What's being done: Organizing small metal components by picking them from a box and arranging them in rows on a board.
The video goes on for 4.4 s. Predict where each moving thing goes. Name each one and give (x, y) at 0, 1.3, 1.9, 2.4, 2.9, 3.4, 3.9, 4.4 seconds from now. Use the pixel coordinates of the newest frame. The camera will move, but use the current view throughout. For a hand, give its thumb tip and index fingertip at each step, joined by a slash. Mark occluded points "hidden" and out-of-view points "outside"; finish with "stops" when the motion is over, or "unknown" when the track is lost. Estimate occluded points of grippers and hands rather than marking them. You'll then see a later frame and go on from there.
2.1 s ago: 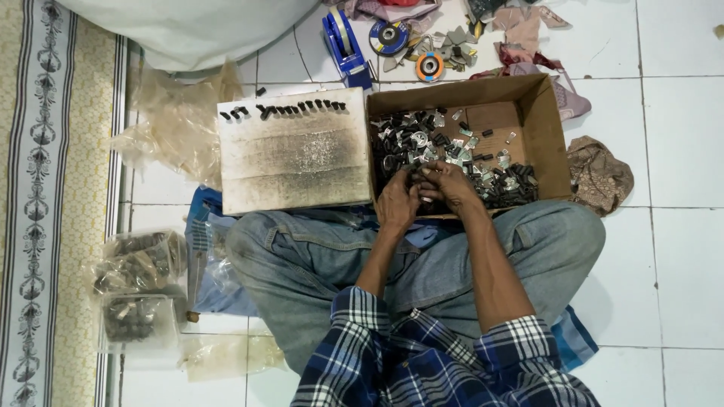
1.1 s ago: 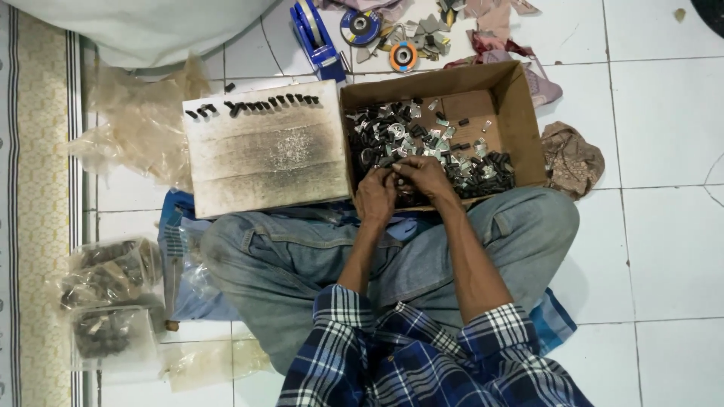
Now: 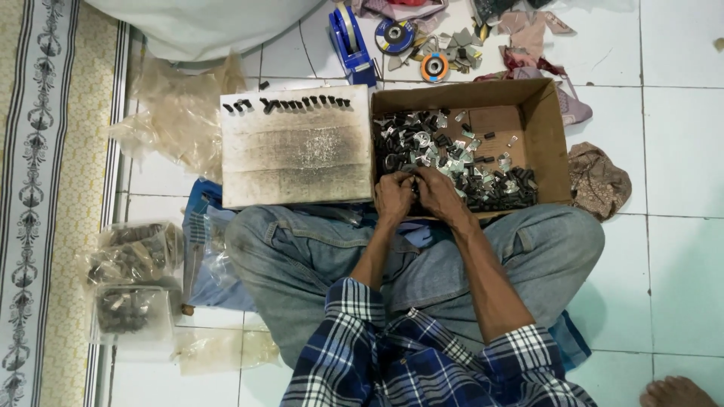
right hand: (417, 177)/(410, 169) (414, 181)/(408, 171) (417, 175)/(414, 164) (452, 170)/(449, 160) (436, 183)/(434, 177) (460, 153)/(455, 147) (442, 157)/(435, 151) (428, 167)/(425, 160)

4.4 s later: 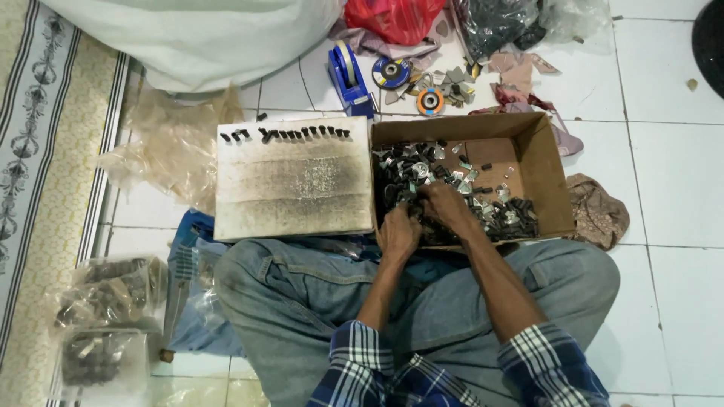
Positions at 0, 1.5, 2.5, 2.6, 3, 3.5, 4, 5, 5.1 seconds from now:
left hand: (408, 214)/(408, 217) (408, 198)/(408, 194) (408, 199)/(410, 196) (407, 197)/(408, 194) (410, 198)/(407, 192) (411, 198)/(409, 193) stops
right hand: (424, 201)/(421, 194) (422, 197)/(422, 191) (420, 197)/(421, 188) (426, 189)/(430, 182) (439, 214)/(438, 208) (446, 216)/(446, 217) (441, 219)/(443, 223) (432, 190)/(432, 181) (429, 191)/(429, 183)

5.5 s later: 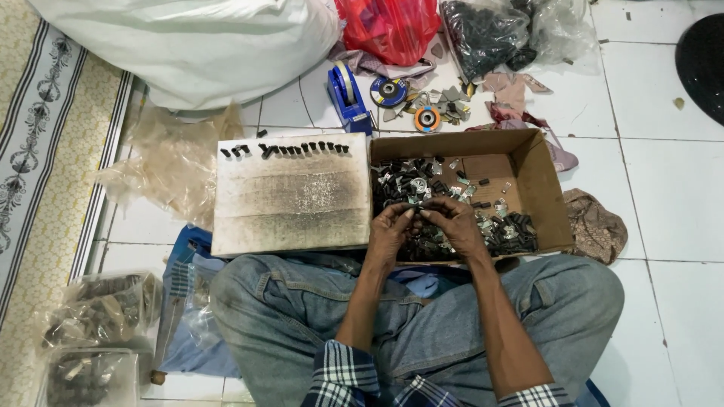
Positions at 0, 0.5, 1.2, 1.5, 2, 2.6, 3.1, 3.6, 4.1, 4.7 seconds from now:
small black and metal component: (415, 209) (418, 207) (419, 210) (421, 218) (420, 217) (386, 208) (346, 165) (345, 155) stops
left hand: (411, 213)/(411, 207) (414, 213)/(412, 208) (414, 215)/(412, 211) (419, 222)/(417, 218) (420, 222)/(419, 216) (388, 212)/(381, 196) (355, 191)/(347, 163) stops
right hand: (425, 213)/(425, 205) (425, 210)/(425, 202) (428, 215)/(425, 211) (431, 223)/(425, 219) (427, 223)/(423, 217) (398, 209)/(401, 202) (359, 163)/(359, 157) (363, 155)/(361, 151) stops

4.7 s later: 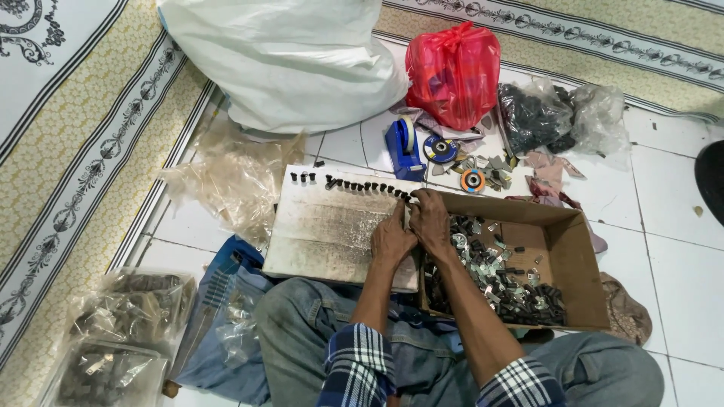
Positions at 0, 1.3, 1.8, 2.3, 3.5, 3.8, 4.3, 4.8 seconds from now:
small black and metal component: (408, 199) (425, 199) stops
left hand: (408, 232)/(404, 202) (441, 272)/(441, 270) (456, 270)/(456, 265) (460, 256)/(456, 254) (458, 273)/(466, 264) (446, 292)/(456, 276) (448, 300)/(448, 278) (453, 296)/(448, 277)
right hand: (415, 205)/(413, 195) (459, 280)/(459, 270) (455, 268)/(453, 259) (475, 269)/(472, 258) (464, 266)/(462, 256) (496, 258)/(493, 250) (468, 279)/(459, 267) (461, 282)/(462, 284)

